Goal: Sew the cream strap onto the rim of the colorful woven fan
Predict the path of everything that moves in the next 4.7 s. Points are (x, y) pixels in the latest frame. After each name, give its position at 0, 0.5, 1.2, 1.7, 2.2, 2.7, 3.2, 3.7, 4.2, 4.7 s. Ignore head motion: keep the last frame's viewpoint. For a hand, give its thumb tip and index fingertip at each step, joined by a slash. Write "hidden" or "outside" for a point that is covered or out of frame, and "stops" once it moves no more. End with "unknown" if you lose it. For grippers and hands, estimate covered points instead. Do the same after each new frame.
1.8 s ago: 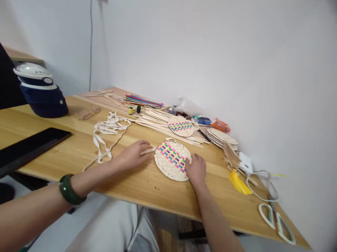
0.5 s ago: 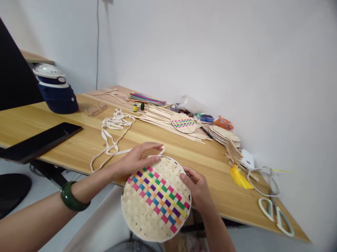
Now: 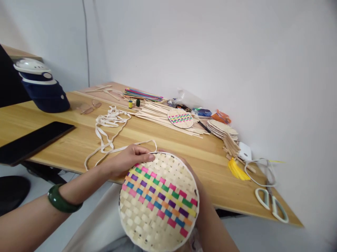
colorful round woven fan: (159, 201) (153, 198) (146, 218) (148, 227) (157, 234) (157, 236) (156, 238) (145, 239) (145, 247) (146, 250)
long cream strap: (107, 140) (107, 139) (105, 142) (104, 144) (106, 145) (106, 145) (107, 145) stops
left hand: (156, 157)/(148, 165) (148, 150)/(150, 154) (149, 170)/(141, 180) (157, 181)/(155, 190) unknown

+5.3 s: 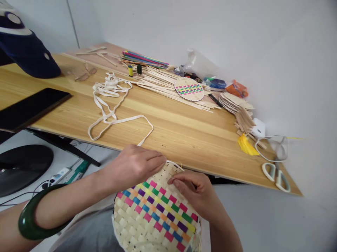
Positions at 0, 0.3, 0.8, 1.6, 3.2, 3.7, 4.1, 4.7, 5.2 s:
needle with yellow thread: hidden hidden hidden (210, 172) (207, 161) (177, 168) (176, 170) (188, 163) hidden
right hand: (173, 182)/(166, 185) (173, 182)/(167, 186) (173, 182)/(165, 185) (218, 164)/(212, 164) (212, 165)/(212, 170) (178, 169)/(177, 172) (176, 174)/(173, 176) (192, 162)/(191, 164) (181, 163)/(180, 164)

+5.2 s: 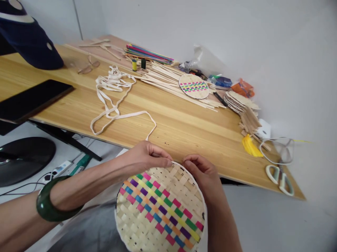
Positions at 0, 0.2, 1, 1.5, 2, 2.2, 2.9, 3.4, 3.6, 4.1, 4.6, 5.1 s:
colorful round woven fan: (161, 210) (160, 210) (161, 214) (162, 215) (161, 214) (161, 214) (157, 210) (154, 209) (152, 207) (150, 209) stops
needle with yellow thread: hidden hidden hidden hidden hidden hidden hidden (170, 163) (182, 191) (182, 171) (175, 167) (174, 167)
left hand: (175, 164)/(174, 166) (175, 164)/(174, 167) (176, 168)/(176, 170) (176, 170)/(176, 171) (176, 168)/(175, 170) (176, 168)/(175, 170) (175, 165)/(172, 168) (173, 164)/(171, 169) (173, 163)/(168, 168) (171, 166)/(166, 172) stops
right hand: (185, 161)/(184, 163) (179, 165)/(177, 168) (182, 167)/(178, 171) (177, 169)/(176, 172) (179, 169)/(177, 171) (180, 170)/(177, 172) (189, 162)/(184, 161) (177, 171)/(171, 168) (190, 190)/(181, 194) (190, 181)/(184, 175) (179, 171)/(175, 173) (178, 170)/(175, 175)

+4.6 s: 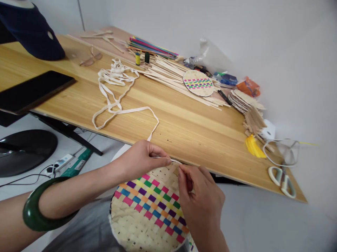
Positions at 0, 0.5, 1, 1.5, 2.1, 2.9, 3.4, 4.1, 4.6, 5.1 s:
colorful round woven fan: (152, 207) (151, 208) (151, 209) (152, 208) (160, 209) (160, 213) (162, 209) (163, 210) (164, 210) (159, 208)
needle with yellow thread: (177, 165) (177, 164) (176, 163) (176, 162) (179, 157) hidden hidden hidden hidden (176, 161)
left hand: (175, 162)/(171, 168) (174, 160)/(170, 169) (175, 163)/(175, 172) (176, 163)/(175, 171) (180, 169)/(180, 173) (177, 168)/(176, 173) (179, 166)/(177, 170) stops
right hand: (182, 169)/(178, 171) (181, 168)/(177, 172) (182, 166)/(180, 177) (182, 164)/(178, 169) (179, 159)/(180, 166) (183, 168)/(181, 173) (177, 173)/(177, 166) (180, 168)/(177, 168) (181, 164)/(180, 165) (183, 165)/(179, 162)

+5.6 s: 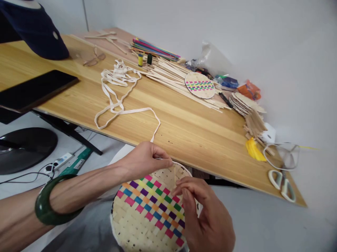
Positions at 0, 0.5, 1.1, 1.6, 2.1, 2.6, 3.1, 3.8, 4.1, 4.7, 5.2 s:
needle with yellow thread: (178, 183) (180, 167) (180, 163) (177, 165) (177, 165) (176, 164) (177, 164) (180, 167) (177, 163) (177, 165) (176, 166)
right hand: (185, 191)/(177, 191) (189, 178)/(181, 168) (187, 173)/(181, 164) (183, 172)/(178, 170) (183, 172)/(177, 172) (182, 170)/(176, 177) (179, 167)/(178, 171) (186, 173)/(182, 182) (181, 167)/(176, 175) (183, 174)/(177, 168) (182, 177)/(174, 175)

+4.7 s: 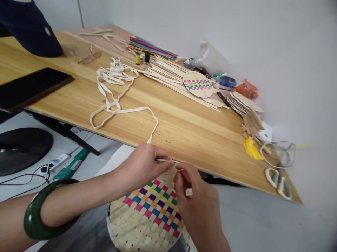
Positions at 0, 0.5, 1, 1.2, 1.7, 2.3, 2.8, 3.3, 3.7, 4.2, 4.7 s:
colorful round woven fan: (148, 207) (149, 207) (153, 202) (158, 200) (168, 206) (168, 205) (164, 203) (164, 203) (164, 205) (164, 207) (166, 207)
long cream strap: (112, 104) (112, 104) (112, 102) (113, 99) (117, 99) (117, 100) (115, 100) (116, 101) (117, 102) stops
needle with yellow thread: (176, 165) (175, 166) (175, 159) (176, 158) hidden hidden hidden hidden hidden hidden hidden
left hand: (172, 163)/(171, 172) (172, 162)/(170, 173) (175, 163)/(175, 175) (176, 165)/(174, 175) (182, 172)/(177, 180) (178, 170)/(172, 178) (176, 167)/(171, 171) (178, 156)/(176, 163) (178, 155)/(174, 164) (167, 165)/(173, 164) (158, 168)/(169, 167)
right hand: (181, 174)/(175, 168) (180, 177)/(173, 176) (184, 170)/(178, 168) (205, 162)/(197, 162) (185, 163)/(184, 167) (196, 150)/(192, 154) (196, 158)/(193, 160) (186, 173)/(181, 177) stops

